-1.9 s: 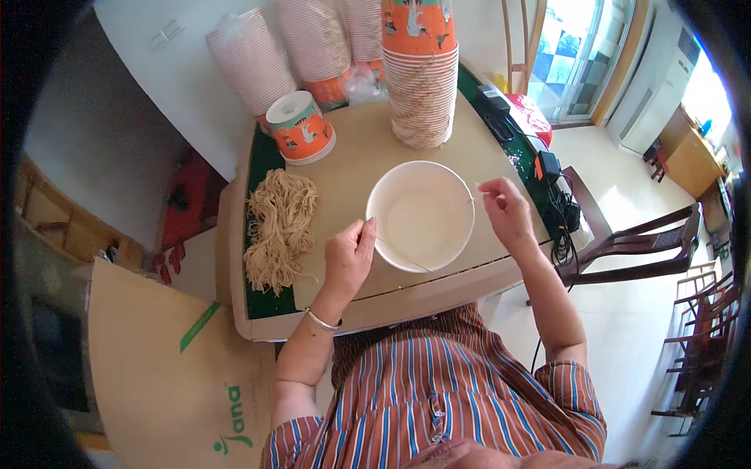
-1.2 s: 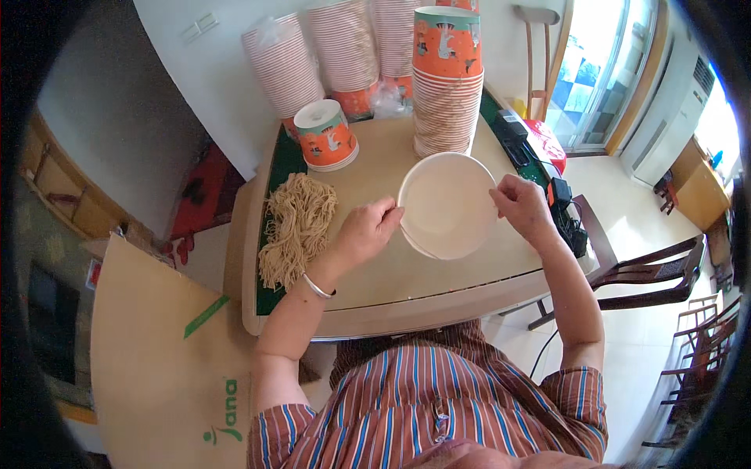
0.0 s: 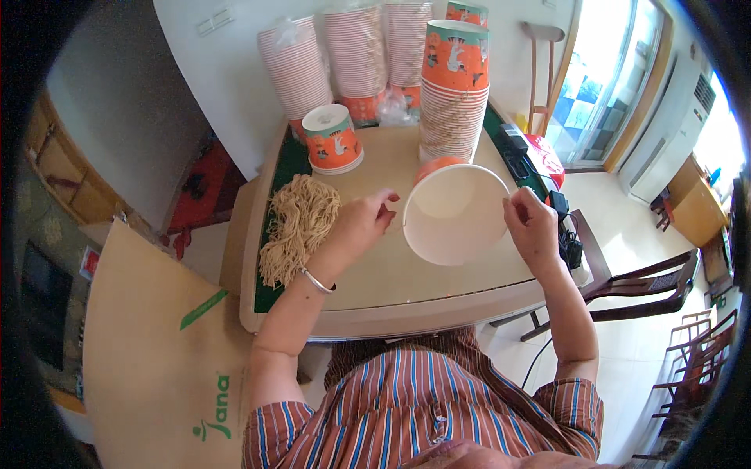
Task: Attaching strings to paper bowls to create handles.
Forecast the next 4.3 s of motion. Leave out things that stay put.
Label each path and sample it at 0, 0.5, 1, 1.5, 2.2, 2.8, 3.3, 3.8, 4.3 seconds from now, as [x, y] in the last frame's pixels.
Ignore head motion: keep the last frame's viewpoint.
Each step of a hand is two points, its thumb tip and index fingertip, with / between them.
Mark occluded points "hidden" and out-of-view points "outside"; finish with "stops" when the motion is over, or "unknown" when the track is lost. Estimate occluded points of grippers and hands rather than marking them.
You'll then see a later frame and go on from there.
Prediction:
orange paper bowl with string handle: [456, 211] [456, 210] [459, 193] [439, 169] [413, 117] [405, 91] [406, 80] [404, 76] [395, 144]
left hand: [393, 215]/[394, 208] [416, 221]/[405, 218] [417, 205]/[407, 209] [395, 196]/[383, 202] [363, 173]/[355, 176] [364, 159]/[367, 149] [354, 145]/[354, 140] [380, 146]/[381, 145] [306, 160]/[318, 163]
right hand: [507, 201]/[516, 209] [505, 206]/[514, 213] [504, 204]/[514, 210] [486, 192]/[492, 190] [473, 169]/[482, 168] [466, 125]/[453, 140] [471, 125]/[459, 141] [467, 93]/[455, 104] [460, 104]/[446, 110]

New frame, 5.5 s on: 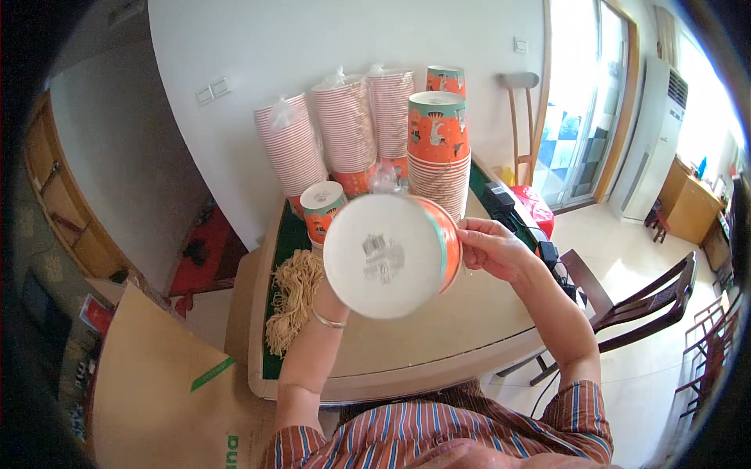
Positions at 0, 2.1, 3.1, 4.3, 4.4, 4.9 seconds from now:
orange paper bowl with string handle: [393, 254] [429, 85] [439, 96] [440, 109] [438, 110] [447, 111]
left hand: [352, 228]/[380, 219] [399, 85]/[405, 88] [405, 95]/[410, 99] [408, 115]/[411, 121] [407, 113]/[410, 119] [419, 115]/[423, 122]
right hand: [459, 227]/[454, 238] [465, 105]/[468, 112] [464, 121]/[459, 129] [459, 138]/[459, 150] [458, 138]/[456, 150] [468, 142]/[470, 154]

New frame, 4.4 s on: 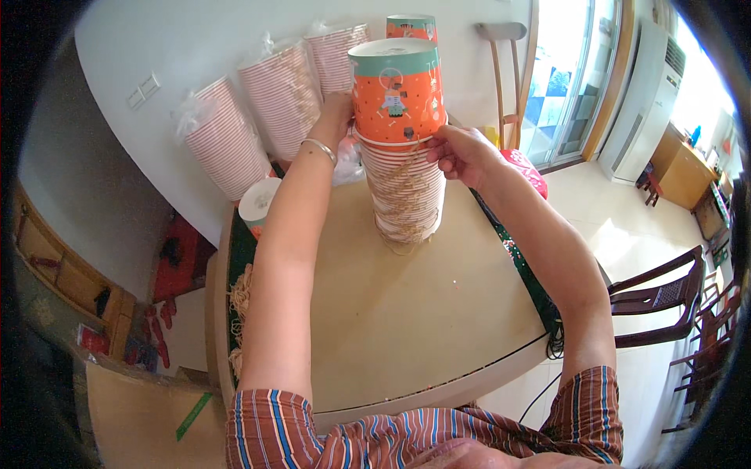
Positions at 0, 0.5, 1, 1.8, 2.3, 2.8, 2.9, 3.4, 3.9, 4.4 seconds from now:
orange paper bowl: [258, 205] [258, 205] [258, 205] [258, 205] [258, 205] [274, 218] [275, 216] [287, 216] [293, 226] [272, 243]
left hand: [363, 91]/[368, 97] [379, 91]/[385, 99] [357, 119]/[356, 117] [360, 212]/[359, 198] [307, 301]/[305, 293] [279, 202]/[248, 183] [281, 200]/[255, 184] [301, 212]/[271, 173] [287, 213]/[267, 182] [249, 222]/[247, 208]
right hand: [429, 128]/[426, 143] [443, 131]/[445, 147] [435, 129]/[436, 144] [419, 272]/[422, 279] [399, 328]/[400, 322] [348, 283]/[343, 269] [340, 277]/[334, 260] [329, 265]/[326, 246] [337, 239]/[330, 241] [328, 246]/[320, 247]

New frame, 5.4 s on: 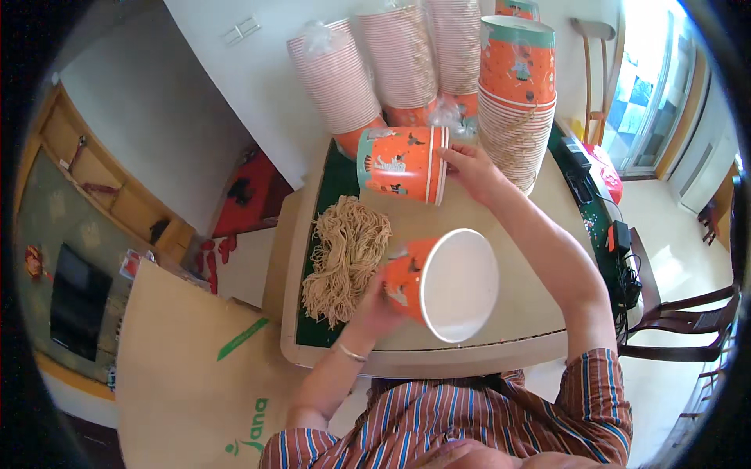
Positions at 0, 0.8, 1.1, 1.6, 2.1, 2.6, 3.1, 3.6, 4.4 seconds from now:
orange paper bowl: [444, 283] [497, 248] stops
orange paper bowl: [399, 164] [416, 224] [416, 206] [412, 257] [413, 281] stops
orange paper bowl: [435, 166] [405, 176] [393, 135] [387, 138] [373, 183] [391, 187] [390, 182] [385, 171] [382, 178]
orange paper bowl: [444, 166] [405, 148] [395, 108] [385, 120] [373, 160] [392, 169] [385, 152] [384, 138] [373, 143]
left hand: [380, 266]/[418, 256] [389, 224]/[383, 219] [416, 231]/[406, 221] [418, 309]/[419, 299] [404, 201]/[342, 146] [410, 201]/[361, 146] [418, 198]/[373, 143] [389, 164]/[375, 126] [411, 163]/[348, 125]
right hand: [438, 147]/[431, 149] [416, 174]/[424, 166] [412, 141]/[421, 132] [405, 158]/[406, 149] [393, 187]/[400, 181] [386, 158]/[401, 152] [396, 166]/[404, 164] [392, 156]/[397, 147] [375, 141]/[378, 135]

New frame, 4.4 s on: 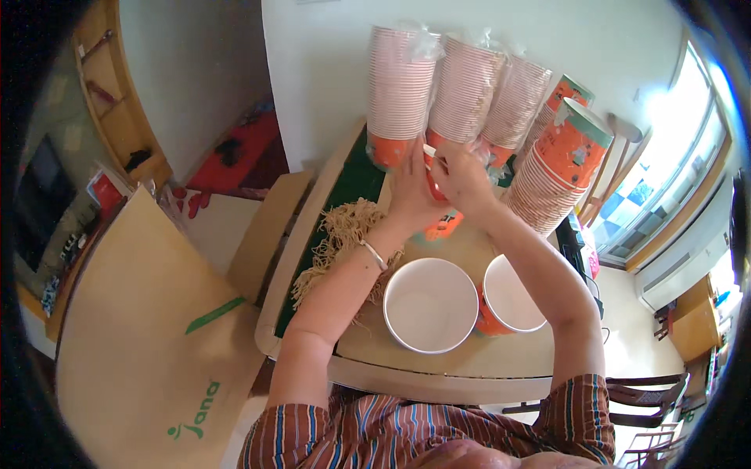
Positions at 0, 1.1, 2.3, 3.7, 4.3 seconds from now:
orange paper bowl: [513, 295] [513, 295] [513, 295] [497, 300] [497, 300]
orange paper bowl: [431, 306] [431, 306] [434, 303] [441, 228] [441, 228]
orange paper bowl: [439, 202] [409, 161] [406, 176] stops
orange paper bowl: [444, 166] [473, 172] [472, 183] stops
left hand: [457, 196]/[414, 136] [423, 179]/[405, 162] [334, 279]/[330, 269] [336, 327]/[338, 321] [345, 293]/[343, 290]
right hand: [435, 163]/[439, 159] [461, 188]/[460, 179] [477, 342]/[477, 330] [493, 340]/[492, 327] [424, 379]/[418, 370]

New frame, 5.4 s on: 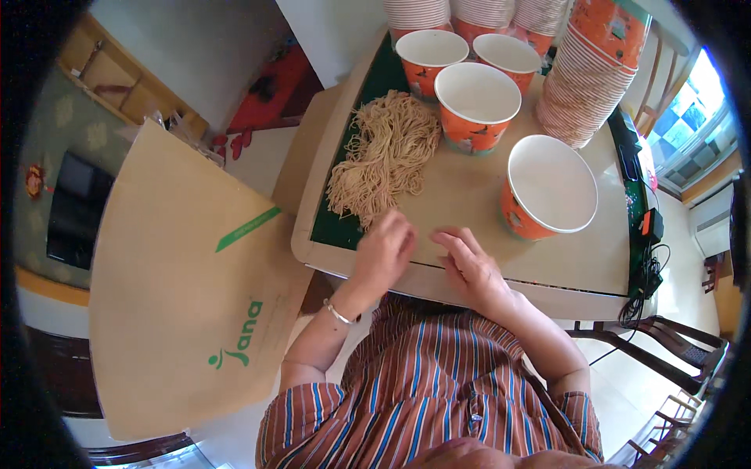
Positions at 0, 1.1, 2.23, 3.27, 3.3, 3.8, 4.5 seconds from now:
piece of beige string: [400, 211] [484, 248] [546, 254] [557, 258] [556, 258] [547, 261] [564, 272]
left hand: [413, 238]/[410, 233] [462, 261]/[463, 255] [544, 253]/[549, 245] [563, 253]/[542, 272] [563, 254]/[542, 272] [552, 253]/[537, 265] [568, 240]/[571, 216]
right hand: [447, 264]/[438, 242] [505, 268]/[506, 262] [543, 261]/[554, 237] [562, 261]/[559, 262] [561, 261]/[559, 261] [548, 266]/[551, 264] [607, 244]/[606, 244]

